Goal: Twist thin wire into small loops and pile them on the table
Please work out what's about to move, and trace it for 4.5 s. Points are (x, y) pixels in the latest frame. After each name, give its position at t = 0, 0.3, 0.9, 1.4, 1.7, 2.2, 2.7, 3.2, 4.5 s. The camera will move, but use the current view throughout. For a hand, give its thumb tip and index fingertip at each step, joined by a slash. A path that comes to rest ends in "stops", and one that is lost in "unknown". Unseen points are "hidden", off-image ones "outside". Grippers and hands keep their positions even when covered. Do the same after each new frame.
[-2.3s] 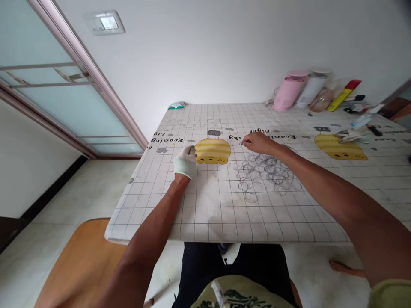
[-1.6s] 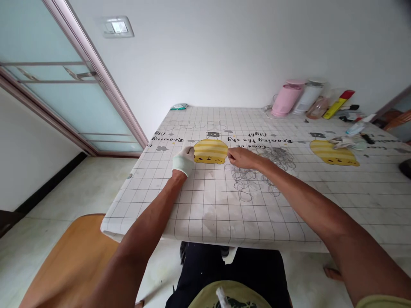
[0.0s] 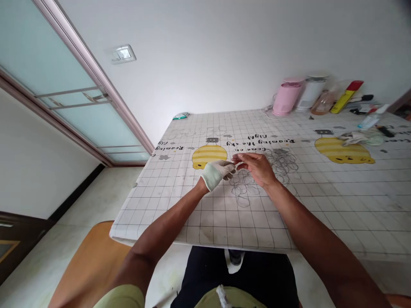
left hand: (234, 164)/(235, 169) (234, 166)/(236, 170) (234, 167)/(232, 172) (231, 165)/(231, 171) (226, 164)/(229, 169) (228, 167)/(231, 168) (223, 166)/(227, 161) (225, 171)/(231, 165) (224, 167)/(229, 166)
right hand: (240, 154)/(234, 156) (243, 155)/(236, 158) (236, 157)/(233, 162) (237, 158)/(234, 162) (237, 157)/(233, 161) (237, 157)/(236, 168) (231, 164)/(237, 173) (235, 164)/(242, 171) (235, 166)/(225, 163)

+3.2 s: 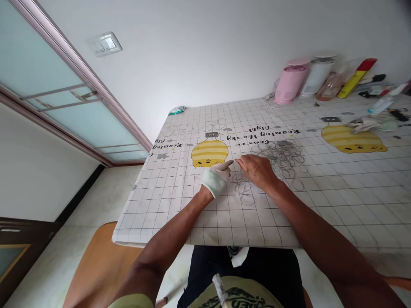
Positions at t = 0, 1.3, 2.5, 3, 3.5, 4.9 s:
left hand: (226, 169)/(233, 162) (225, 165)/(231, 164) (231, 166)/(235, 163) (230, 167)/(233, 174) (236, 172)/(241, 171) (234, 171)/(239, 167)
right hand: (237, 161)/(245, 168) (238, 164)/(226, 161) (239, 158)/(233, 159) (237, 162)/(234, 166) (246, 155)/(241, 155) (241, 164)/(236, 167)

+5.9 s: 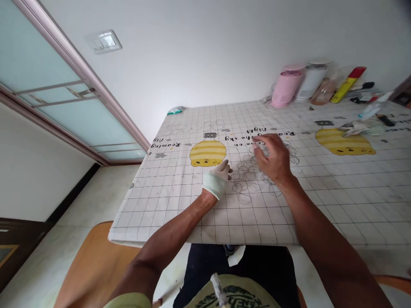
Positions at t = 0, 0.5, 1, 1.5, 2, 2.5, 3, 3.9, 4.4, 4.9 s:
thin wire piece: (231, 160) (227, 163) (229, 160) (227, 162) (231, 161) (227, 161) (225, 167) (235, 136) (234, 128) (234, 123)
left hand: (228, 168)/(231, 162) (232, 164)/(237, 170) (223, 162)/(227, 162) (219, 159)/(223, 159) (225, 165)/(228, 162) (223, 155)/(223, 154) (221, 157)/(226, 160) (213, 157)/(217, 164) (217, 158)/(221, 164) (217, 158)/(222, 162)
right hand: (254, 148)/(249, 143) (228, 162)/(225, 162) (234, 160)/(232, 158) (233, 164)/(230, 164) (241, 162)/(235, 163) (235, 164)/(230, 168) (228, 171)/(225, 175) (236, 133)/(237, 134) unknown

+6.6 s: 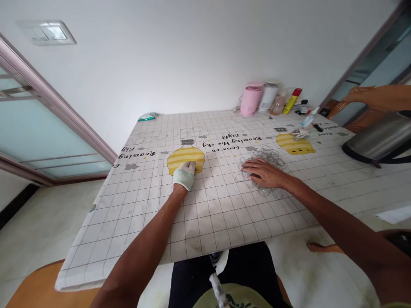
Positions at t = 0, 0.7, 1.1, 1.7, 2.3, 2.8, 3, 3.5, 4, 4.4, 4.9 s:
thin wire piece: hidden (237, 179) (225, 164) (214, 163) (210, 168) (208, 165) stops
left hand: (194, 163)/(197, 170) (195, 163)/(198, 171) (203, 164)/(206, 169) (208, 170)/(211, 170) (209, 168)/(212, 168) (205, 168)/(207, 163) (205, 170)/(208, 164) (206, 176)/(211, 167) (204, 169)/(207, 163) (206, 171)/(208, 166) (205, 168)/(206, 163)
right hand: (250, 178)/(240, 172) (239, 177)/(239, 179) (225, 160)/(226, 161) (217, 158)/(219, 161) (209, 168)/(211, 167) (213, 166)/(212, 168) (214, 164)/(213, 167) (212, 165)/(213, 172) (211, 166)/(207, 164) (213, 168)/(209, 167) (216, 163)/(213, 158)

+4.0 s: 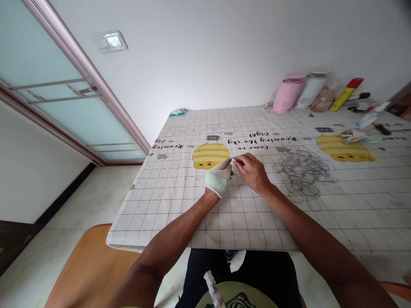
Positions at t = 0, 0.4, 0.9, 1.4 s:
left hand: (229, 165)/(232, 159) (230, 167)/(233, 162) (230, 164)/(232, 159) (235, 168)/(240, 165)
right hand: (237, 162)/(233, 160) (239, 165)/(234, 164) (243, 160)/(240, 155) (238, 162)/(236, 162)

